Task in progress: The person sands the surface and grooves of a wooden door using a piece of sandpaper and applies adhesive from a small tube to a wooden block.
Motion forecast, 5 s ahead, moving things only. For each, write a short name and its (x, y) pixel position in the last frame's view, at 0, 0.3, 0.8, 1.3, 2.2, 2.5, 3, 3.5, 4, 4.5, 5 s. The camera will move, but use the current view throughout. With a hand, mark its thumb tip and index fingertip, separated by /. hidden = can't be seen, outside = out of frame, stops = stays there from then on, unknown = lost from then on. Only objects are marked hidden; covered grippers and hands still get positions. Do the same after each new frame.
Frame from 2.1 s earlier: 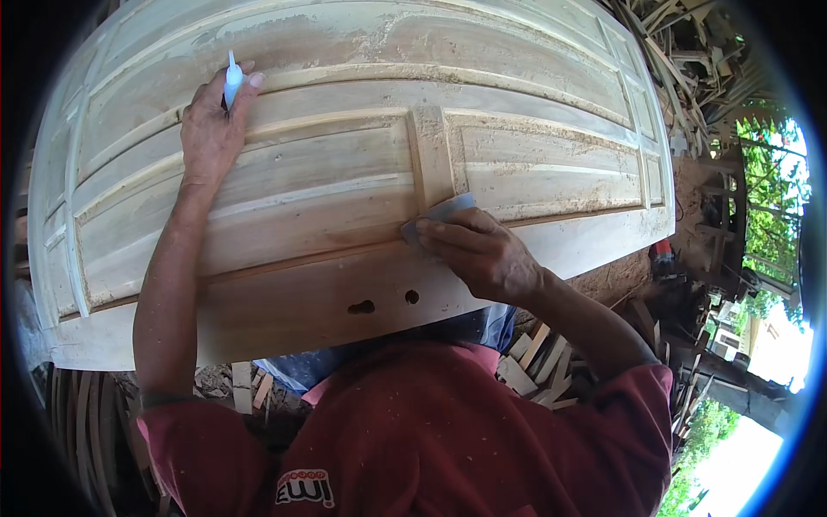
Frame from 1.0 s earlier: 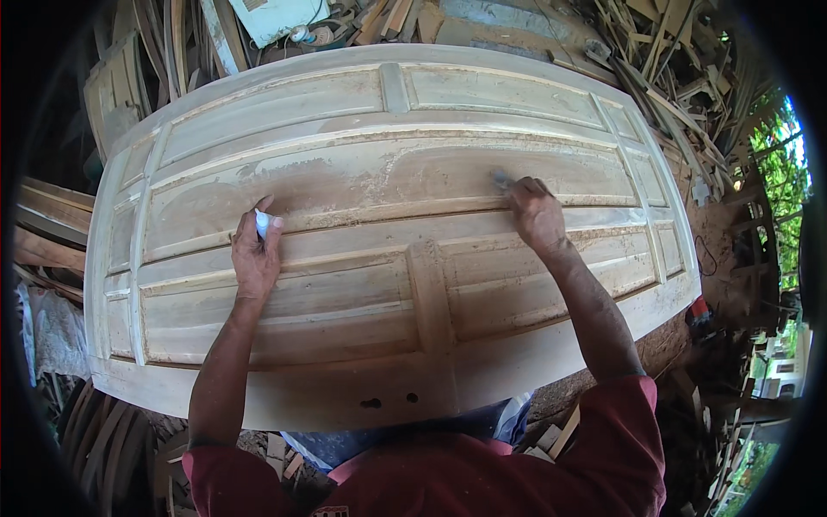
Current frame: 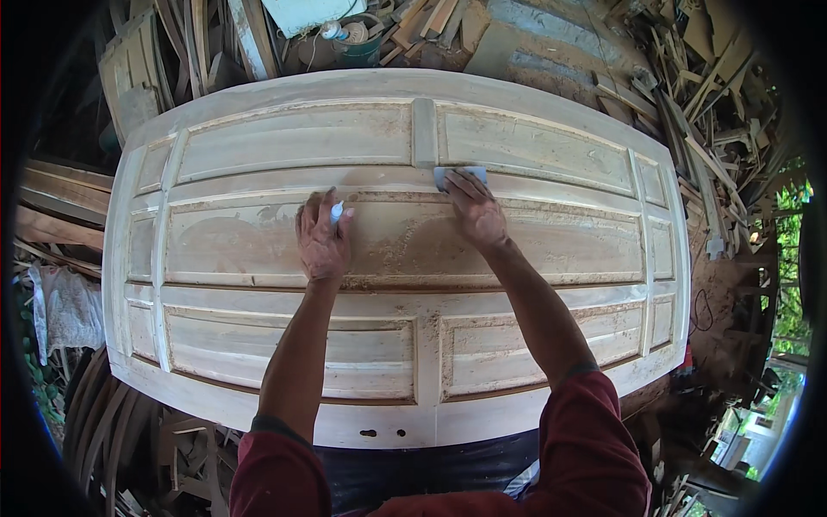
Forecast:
small white glue bottle: (336, 213) (341, 224) (344, 231) (353, 233) (345, 234) (344, 230) (351, 230) stops
folded grey sandpaper: (460, 178) (437, 182) (436, 179) (451, 176) (443, 182) (438, 172) (520, 172) (460, 173) (455, 174) (435, 185) (448, 157)
left hand: (349, 212)/(331, 191) (355, 217)/(335, 199) (357, 224)/(338, 209) (367, 230)/(346, 213) (361, 228)/(338, 209) stops
right hand: (453, 197)/(447, 181) (429, 202)/(423, 185) (434, 196)/(430, 181) (443, 192)/(443, 168) (440, 203)/(438, 178) (439, 195)/(432, 172) (521, 183)/(514, 175) (464, 189)/(457, 180) (456, 196)/(446, 180) (439, 211)/(430, 189) (452, 189)/(436, 173)

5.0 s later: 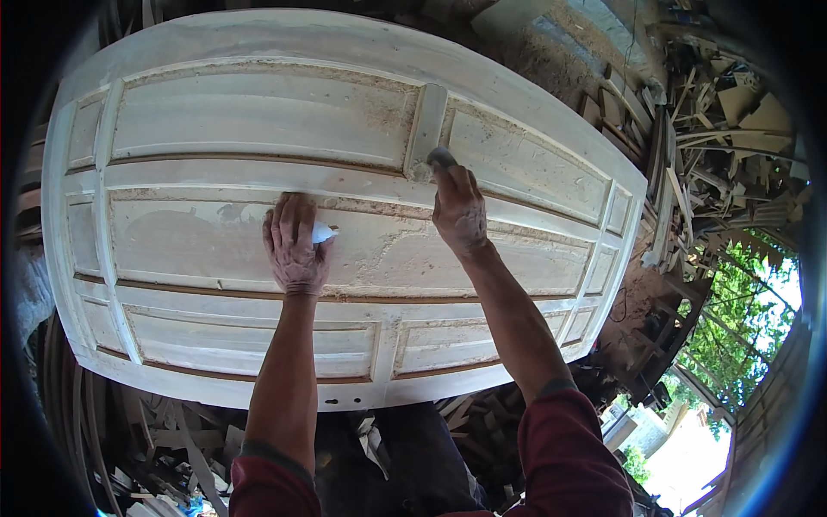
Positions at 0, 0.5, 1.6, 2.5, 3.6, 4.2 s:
folded grey sandpaper: (441, 160) (442, 89) (445, 98) (445, 85) (446, 82) (454, 90)
right hand: (435, 197)/(423, 178) (446, 115)/(442, 100) (434, 123)/(431, 100) (440, 110)/(433, 94) (449, 115)/(444, 97) (454, 119)/(448, 106)

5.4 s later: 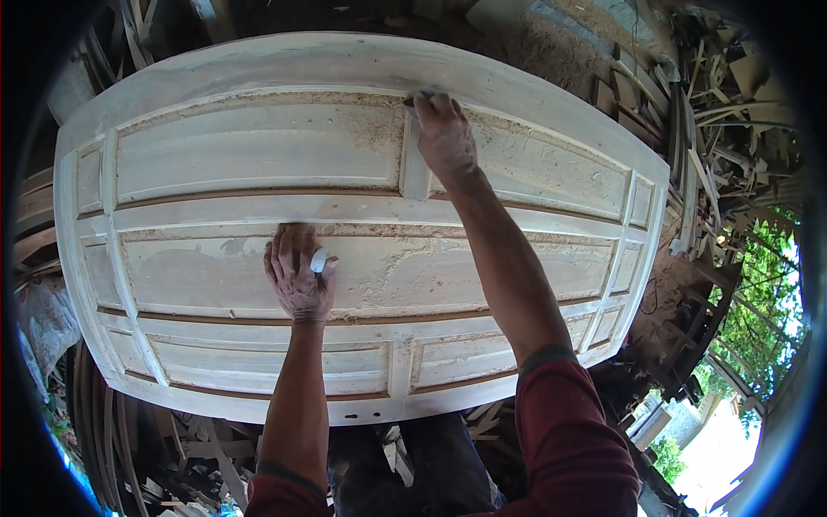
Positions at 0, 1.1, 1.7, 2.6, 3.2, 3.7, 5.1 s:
small white glue bottle: (318, 261) (329, 258) (469, 112) (452, 113) (453, 111) (458, 113) (472, 120)
folded grey sandpaper: (421, 100) (487, 185) stops
right hand: (427, 116)/(415, 94) (326, 269)/(325, 244) (469, 116)/(472, 106) (447, 113)/(453, 105) (447, 110)/(453, 106) (451, 113)/(456, 106) (470, 118)/(473, 113)

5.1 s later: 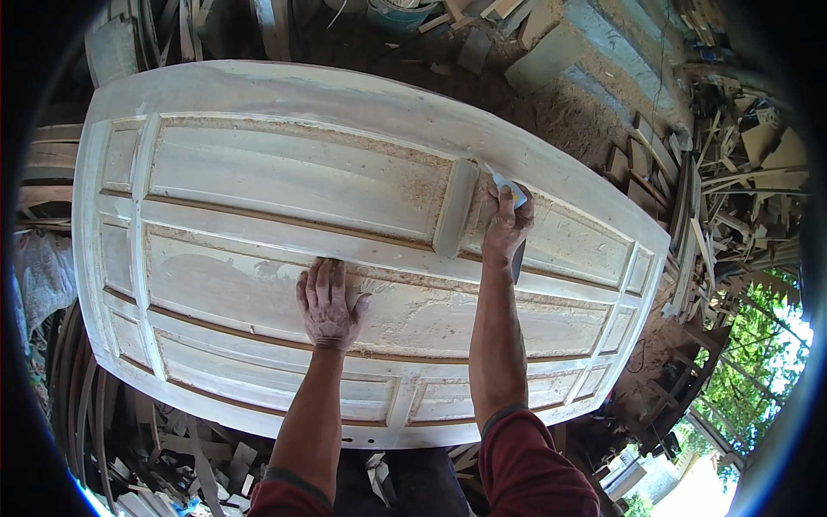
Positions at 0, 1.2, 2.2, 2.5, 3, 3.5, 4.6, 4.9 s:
small white glue bottle: (509, 189) (497, 180) (483, 269) (475, 267) (477, 268) (482, 269) (469, 264) (482, 267)
right hand: (508, 187)/(510, 181) (491, 181)/(496, 174) (479, 273)/(483, 261) (469, 273)/(476, 260) (470, 272)/(478, 259) (476, 273)/(481, 263) (462, 270)/(469, 257) (478, 270)/(481, 261)

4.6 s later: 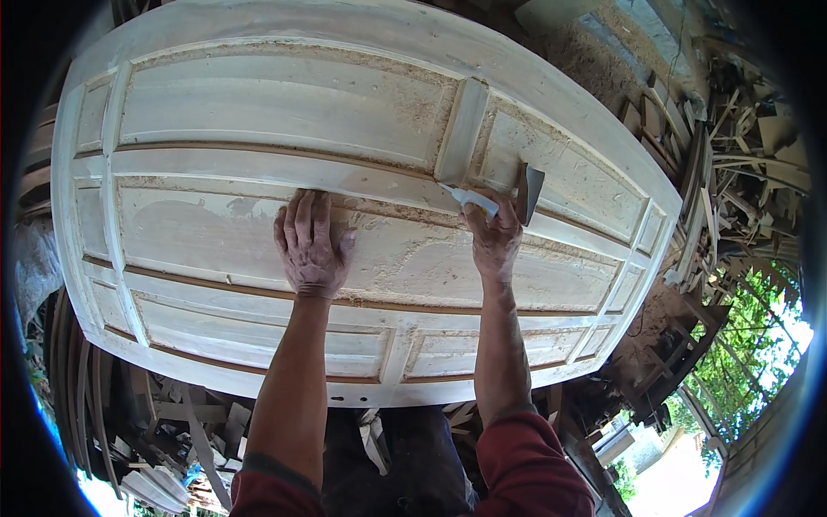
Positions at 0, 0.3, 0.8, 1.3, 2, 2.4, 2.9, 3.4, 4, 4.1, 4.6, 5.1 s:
small white glue bottle: (474, 200) (489, 205) (474, 201) (472, 200) (496, 210) (497, 210) (495, 211) (496, 207) (325, 239) (322, 245) (324, 239) (326, 238)
folded grey sandpaper: (530, 193) (530, 193) (530, 193) (530, 193) (530, 193) (530, 193) (530, 193) (530, 193) (530, 193) (530, 193) (506, 173) (467, 190)
right hand: (467, 207)/(474, 193) (485, 207)/(489, 197) (465, 207)/(474, 195) (464, 206)/(472, 194) (490, 212)/(495, 205) (491, 211)/(495, 202) (491, 214)/(496, 205) (490, 212)/(497, 203) (339, 250)/(338, 234) (328, 256)/(325, 241) (495, 189)/(505, 173) (469, 207)/(468, 184)

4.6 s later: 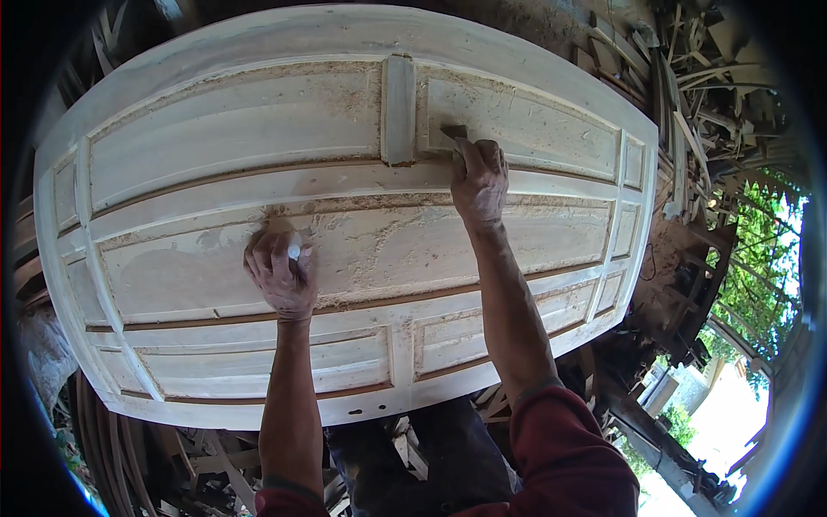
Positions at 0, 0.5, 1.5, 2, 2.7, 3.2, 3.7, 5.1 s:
folded grey sandpaper: (457, 136) (422, 163) (404, 175) (396, 178) (462, 162) (402, 180) (399, 186) (408, 41)
left hand: (311, 244)/(288, 229) (313, 242)/(290, 228) (314, 239)/(290, 225) (317, 238)/(292, 222) (320, 234)/(296, 215) stops
right hand: (454, 156)/(459, 137) (432, 181)/(424, 158) (411, 196)/(407, 160) (407, 204)/(400, 166) (461, 193)/(460, 164) (407, 201)/(404, 167) (403, 209)/(387, 175) (366, 104)/(400, 52)

